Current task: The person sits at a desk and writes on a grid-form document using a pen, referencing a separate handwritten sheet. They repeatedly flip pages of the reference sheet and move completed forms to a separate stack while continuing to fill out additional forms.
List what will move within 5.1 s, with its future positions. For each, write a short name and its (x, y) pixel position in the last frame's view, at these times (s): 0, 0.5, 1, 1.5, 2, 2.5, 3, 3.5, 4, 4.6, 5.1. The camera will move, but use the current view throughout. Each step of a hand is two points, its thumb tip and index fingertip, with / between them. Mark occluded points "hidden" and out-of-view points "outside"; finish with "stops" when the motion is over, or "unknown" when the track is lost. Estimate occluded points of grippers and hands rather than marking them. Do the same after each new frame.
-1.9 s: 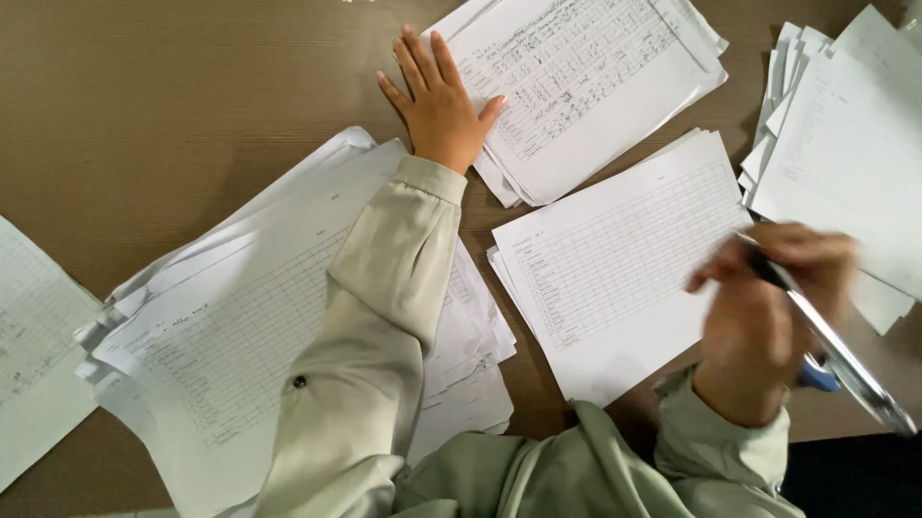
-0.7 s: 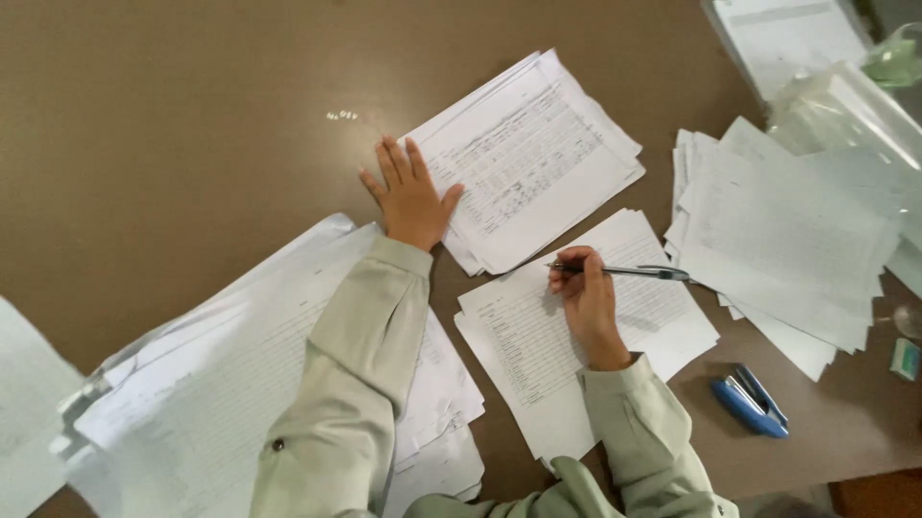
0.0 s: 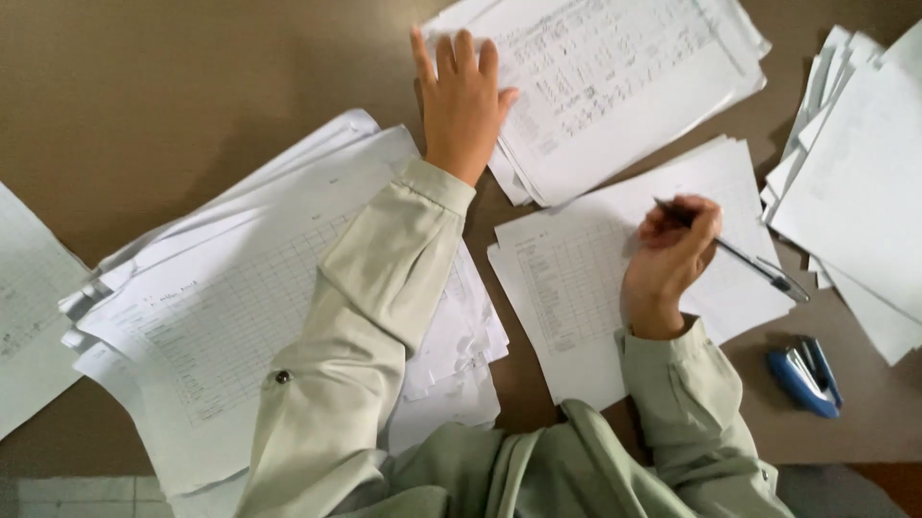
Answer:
black ballpoint pen: (729, 250) (693, 245) (677, 279) (611, 290) (607, 283) (611, 284) (614, 284) (617, 294) (686, 316) (625, 302) (624, 309)
left hand: (515, 92)/(482, 47) (521, 106)/(480, 50) (524, 118)/(497, 50) stops
right hand: (710, 213)/(679, 211) (647, 207)/(615, 208) (632, 252)/(608, 242) (587, 262)/(598, 221) (591, 248)/(601, 209) (592, 251)/(601, 212) (601, 249)/(603, 214) (601, 259)/(604, 225) (627, 286)/(616, 265) (552, 265)/(565, 262) (554, 269)/(567, 273)

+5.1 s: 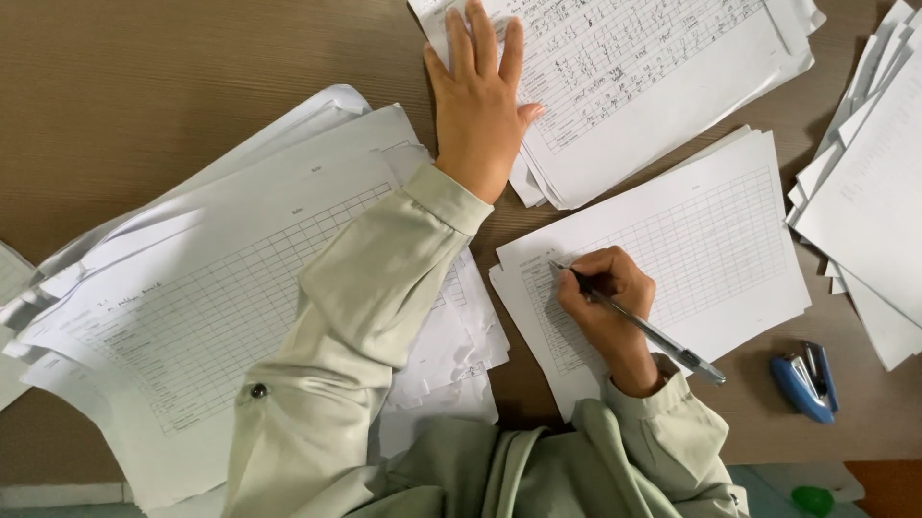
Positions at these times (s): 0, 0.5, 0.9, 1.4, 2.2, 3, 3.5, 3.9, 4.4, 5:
black ballpoint pen: (638, 321) (633, 324) (633, 326) (636, 327) (641, 329) (644, 322) (644, 320) (646, 322) (670, 314) (660, 356)
left hand: (541, 103)/(513, 16) (544, 101)/(514, 16) (543, 100)/(513, 14) (542, 102)/(513, 16) (541, 102)/(512, 18) (541, 102)/(511, 18) (540, 103)/(512, 18) (540, 106)/(512, 20) (538, 98)/outside (537, 102)/outside
right hand: (563, 272)/(578, 278) (564, 272)/(577, 276) (565, 270)/(579, 277) (568, 273)/(581, 278) (575, 268)/(589, 276) (580, 263)/(592, 271) (579, 261)/(593, 270) (585, 262)/(598, 271) (607, 260)/(610, 269) (620, 286)/(618, 271)

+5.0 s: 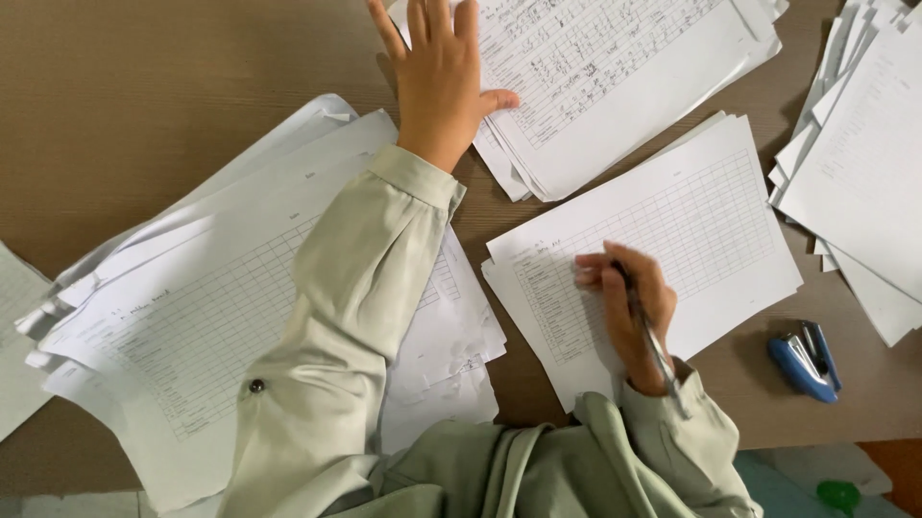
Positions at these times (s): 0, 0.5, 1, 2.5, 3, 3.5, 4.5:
black ballpoint pen: (650, 334) (652, 401) (692, 423) (636, 427) (643, 425) (670, 436) (681, 432)
grid form sheet: (644, 256) (644, 256) (644, 256) (644, 256) (644, 256) (644, 256) (663, 277)
left hand: (517, 100)/outside (557, 145)/(545, 134) (560, 196)/(576, 220) outside unknown
right hand: (608, 269)/(604, 255) (632, 399)/(610, 389) (670, 369)/(673, 352) (598, 438)/(603, 442) (601, 429)/(605, 435) (621, 422)/(641, 435) (645, 425)/(670, 389)

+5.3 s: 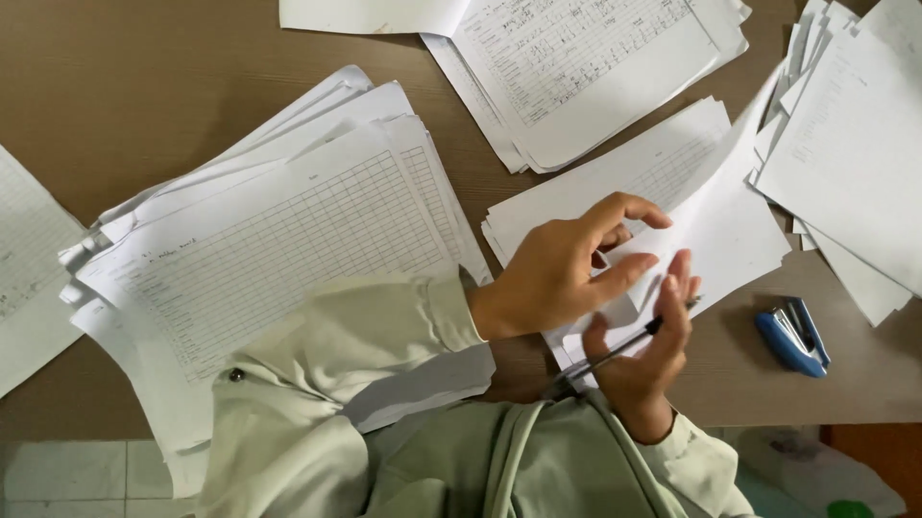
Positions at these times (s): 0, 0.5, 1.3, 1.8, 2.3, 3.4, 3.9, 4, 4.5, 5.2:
black ballpoint pen: (628, 344) (627, 335) (626, 323) (661, 236) (626, 250) (614, 269) (616, 267) (620, 265) (632, 251) (620, 272)
grid form sheet: (699, 230) (893, 192) (695, 279) (693, 269) stops
left hand: (647, 258)/(655, 222) (530, 300)/(563, 211) (527, 275)/(555, 185) (541, 94)/(519, 26) (533, 97)/(504, 25) (530, 98)/(504, 24) (531, 98)/(500, 30) (528, 98)/(497, 37) (521, 76)/(497, 34) (541, 84)/(510, 24)
right hand: (606, 313)/(671, 283) (847, 369)/(856, 384) (577, 303)/(586, 255) (608, 202)/(584, 209) (555, 221)/(564, 220) (552, 227)/(563, 232) (553, 223)/(564, 230) (558, 224)/(566, 230) (566, 214)/(573, 220) (559, 232)/(567, 235)

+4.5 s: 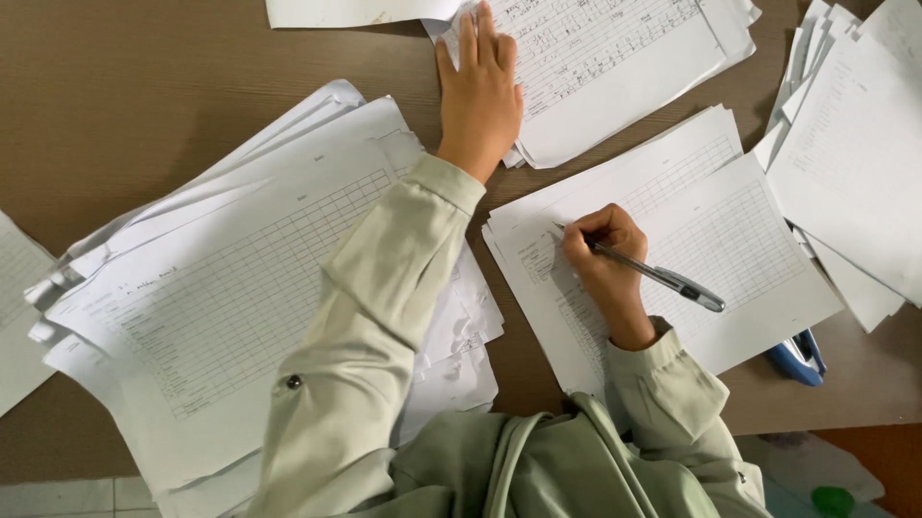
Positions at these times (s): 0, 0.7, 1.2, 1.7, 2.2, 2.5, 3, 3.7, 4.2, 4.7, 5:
black ballpoint pen: (640, 268) (628, 289) (622, 295) (626, 296) (637, 288) (636, 293) (635, 294) (633, 292) (632, 291) (642, 289) (643, 288)
left hand: (522, 83)/(498, 38) (543, 90)/(511, 28) (543, 90)/(512, 27) (547, 93)/(514, 28) (543, 105)/(504, 55) (536, 108)/(504, 54) (539, 107)/(503, 52) (540, 114)/(506, 49) (540, 112)/(505, 49) (547, 112)/(521, 27) (546, 112)/(517, 26)
right hand: (571, 228)/(579, 235) (564, 248)/(573, 251) (556, 254)/(565, 257) (559, 251)/(572, 259) (567, 251)/(576, 253) (569, 249)/(579, 252) (568, 247)/(578, 253) (568, 243)/(580, 251) (573, 244)/(583, 251) (582, 242)/(591, 244) (582, 241)/(591, 242)

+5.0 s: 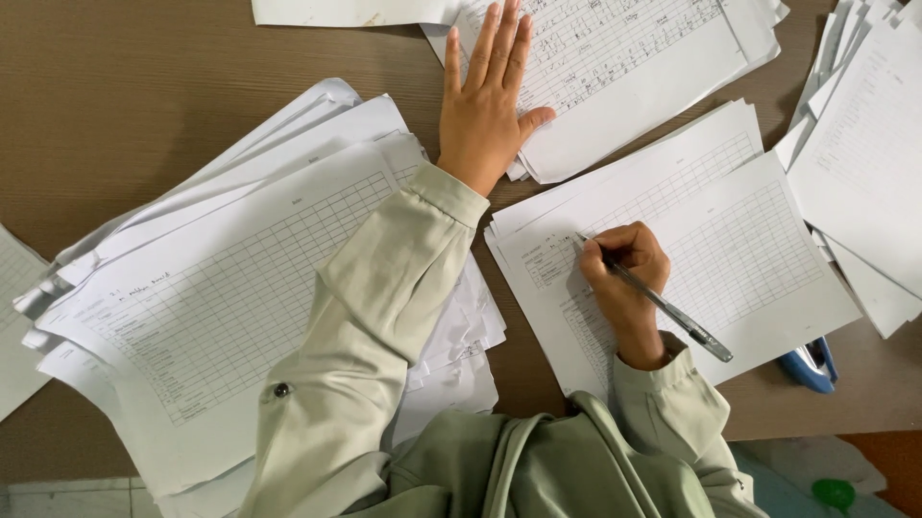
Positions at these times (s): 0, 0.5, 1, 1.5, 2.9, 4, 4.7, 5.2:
black ballpoint pen: (654, 298) (655, 296) (655, 297) (649, 296) (661, 295) (668, 284) (588, 316) (673, 242)
grid form sheet: (645, 219) (645, 219) (645, 219) (645, 219) (645, 219) (661, 235) (700, 287) (692, 239)
left hand: (557, 109)/(528, 17) (556, 109)/(520, 22) (553, 100)/(517, 20) (553, 99)/(519, 18) (580, 112)/(546, 106) (539, 279)/(519, 244) (510, 245)/(513, 207) (539, 101)/(510, 43)
right hand: (592, 246)/(601, 248) (592, 244)/(602, 248) (588, 247)/(597, 252) (581, 246)/(591, 254) (630, 227)/(616, 215) (652, 222)/(642, 203) (574, 302)/(579, 264) (610, 221)/(587, 215)

